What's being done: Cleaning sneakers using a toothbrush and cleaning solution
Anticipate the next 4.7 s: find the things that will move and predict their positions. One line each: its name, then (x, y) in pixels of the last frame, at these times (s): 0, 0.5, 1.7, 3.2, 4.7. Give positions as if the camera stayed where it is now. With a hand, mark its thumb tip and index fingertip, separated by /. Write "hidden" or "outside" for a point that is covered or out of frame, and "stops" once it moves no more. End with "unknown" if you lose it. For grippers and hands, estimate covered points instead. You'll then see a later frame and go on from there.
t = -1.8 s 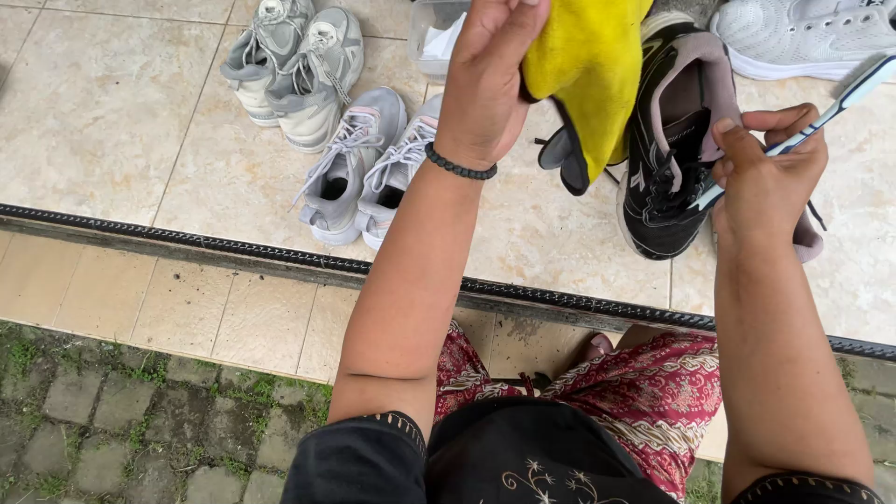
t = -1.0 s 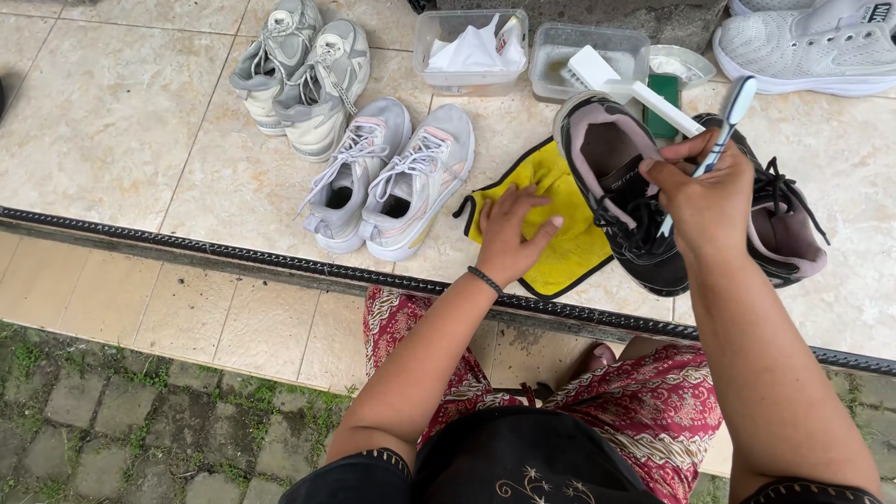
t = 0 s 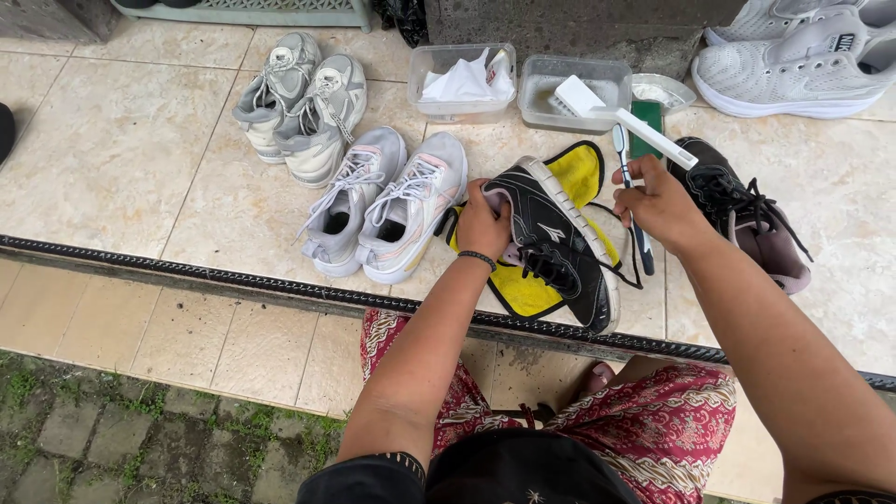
light blue and black toothbrush: (630, 193) (585, 109) (564, 102) (560, 106) (568, 109)
right hand: (620, 191)/(618, 178) (591, 125)/(587, 114) (574, 113)/(572, 105) (570, 116)/(571, 108) (582, 136)/(581, 128)

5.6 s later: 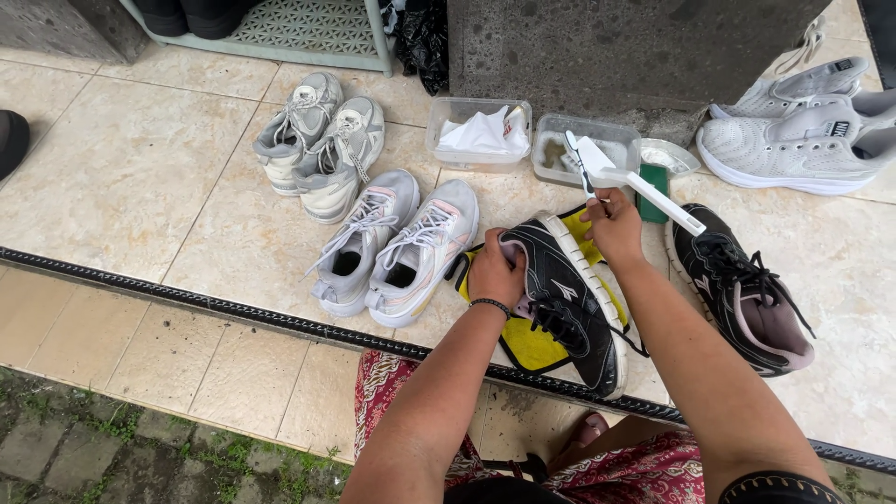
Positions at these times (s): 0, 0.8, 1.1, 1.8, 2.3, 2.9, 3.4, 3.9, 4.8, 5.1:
light blue and black toothbrush: (582, 171) (575, 182) (576, 175) (571, 187) (583, 178) (589, 250) (585, 250) (577, 252) (605, 290) (584, 262)
right hand: (593, 202)/(590, 197) (585, 205)/(582, 201) (587, 202)/(583, 197) (579, 208)/(581, 202) (588, 206)/(589, 199) (621, 281)/(606, 254) (600, 266)/(584, 240) (597, 267)/(580, 243) (642, 323)/(624, 295) (609, 286)/(592, 260)

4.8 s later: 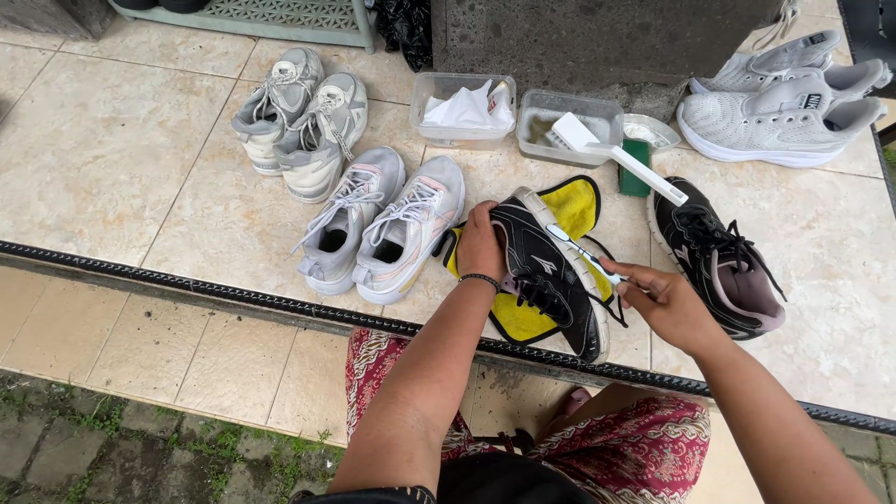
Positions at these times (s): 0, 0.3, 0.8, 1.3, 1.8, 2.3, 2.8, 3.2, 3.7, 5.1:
light blue and black toothbrush: (588, 258) (567, 232) (584, 250) (592, 257) (578, 243) (564, 226) (558, 220) (589, 256) (604, 260) (585, 249)
right hand: (624, 288)/(607, 262) (592, 254)/(576, 230) (614, 279)/(595, 251) (629, 287)/(612, 259) (609, 268)/(592, 242) (584, 248)/(569, 221) (579, 238)/(565, 213) (621, 286)/(605, 259) (628, 291)/(616, 259) (610, 282)/(598, 256)

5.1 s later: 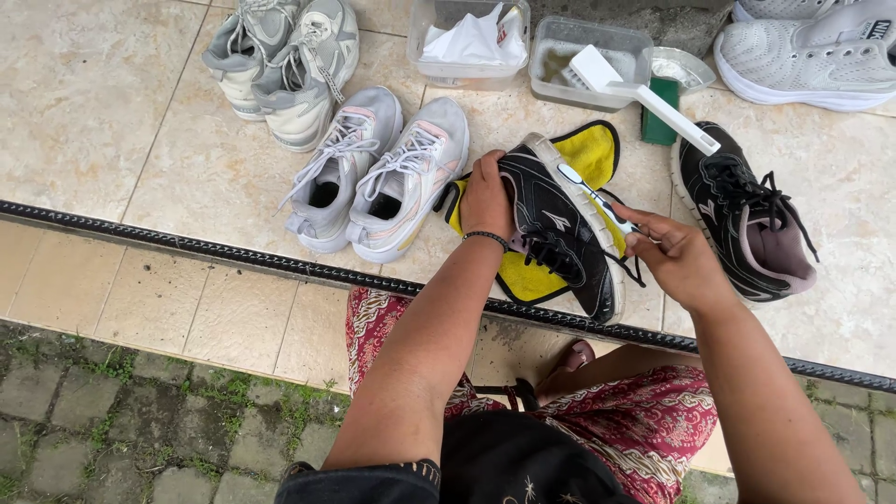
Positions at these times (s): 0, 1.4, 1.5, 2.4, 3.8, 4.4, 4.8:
light blue and black toothbrush: (602, 202) (616, 240) (626, 261) (621, 253) (637, 267) (635, 254) (632, 240)
right hand: (628, 238)/(616, 209) (638, 286)/(630, 256) (653, 312)/(645, 278) (643, 302)/(637, 269) (667, 316)/(655, 314) (662, 300)/(653, 275) (664, 285)/(650, 270)

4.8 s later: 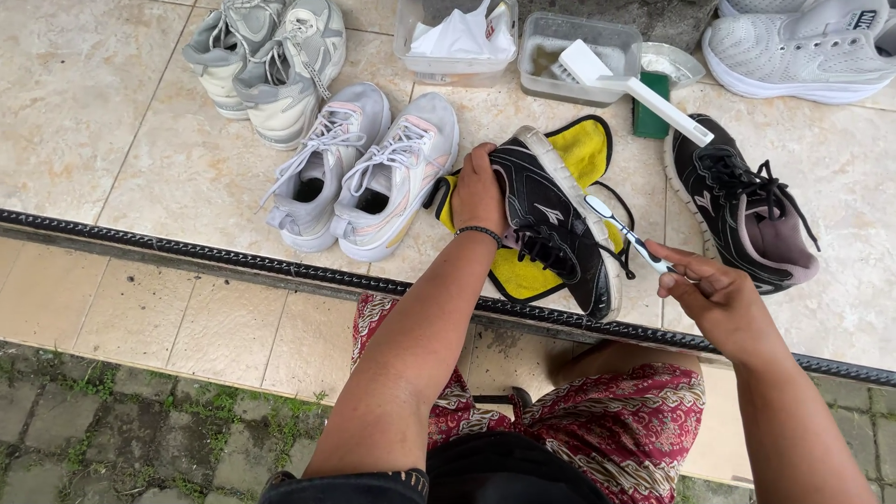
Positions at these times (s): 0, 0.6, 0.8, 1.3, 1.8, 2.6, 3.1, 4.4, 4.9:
light blue and black toothbrush: (629, 235) (614, 198) (580, 162) (573, 153) (579, 156) (573, 147) (560, 141) (544, 132) (557, 143)
right hand: (663, 281)/(648, 265) (648, 236)/(634, 206) (608, 196)/(597, 167) (600, 183)/(584, 154) (611, 189)/(594, 159) (613, 175)/(588, 147) (600, 151)/(575, 139) (580, 146)/(557, 133) (594, 164)/(568, 141)

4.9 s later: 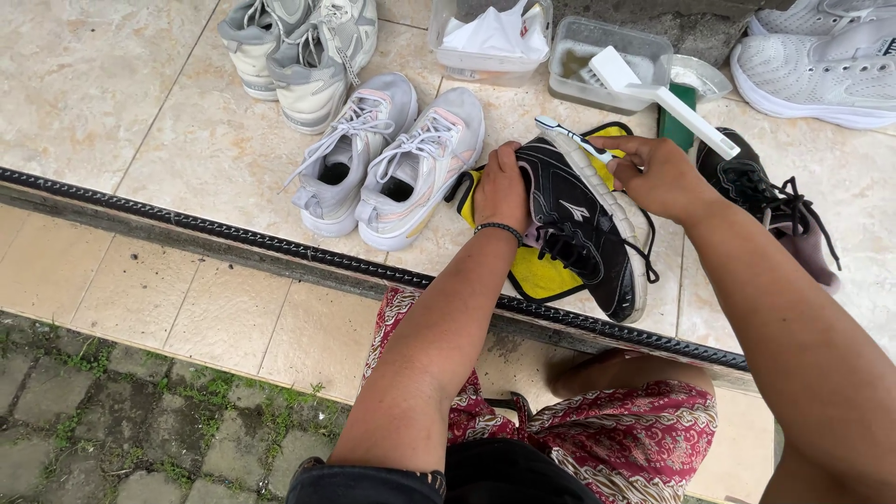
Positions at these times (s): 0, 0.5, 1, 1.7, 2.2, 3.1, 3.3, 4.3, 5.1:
light blue and black toothbrush: (582, 144) (587, 153) (586, 156) (606, 168) (605, 158) (592, 151) (614, 169) (590, 164) (631, 200)
right hand: (617, 167)/(593, 144) (617, 180)/(597, 155) (616, 185)/(598, 160) (648, 202)/(625, 173) (642, 191)/(620, 163) (618, 179)/(605, 151) (653, 197)/(629, 170) (627, 194)/(606, 168) (668, 239)/(652, 210)

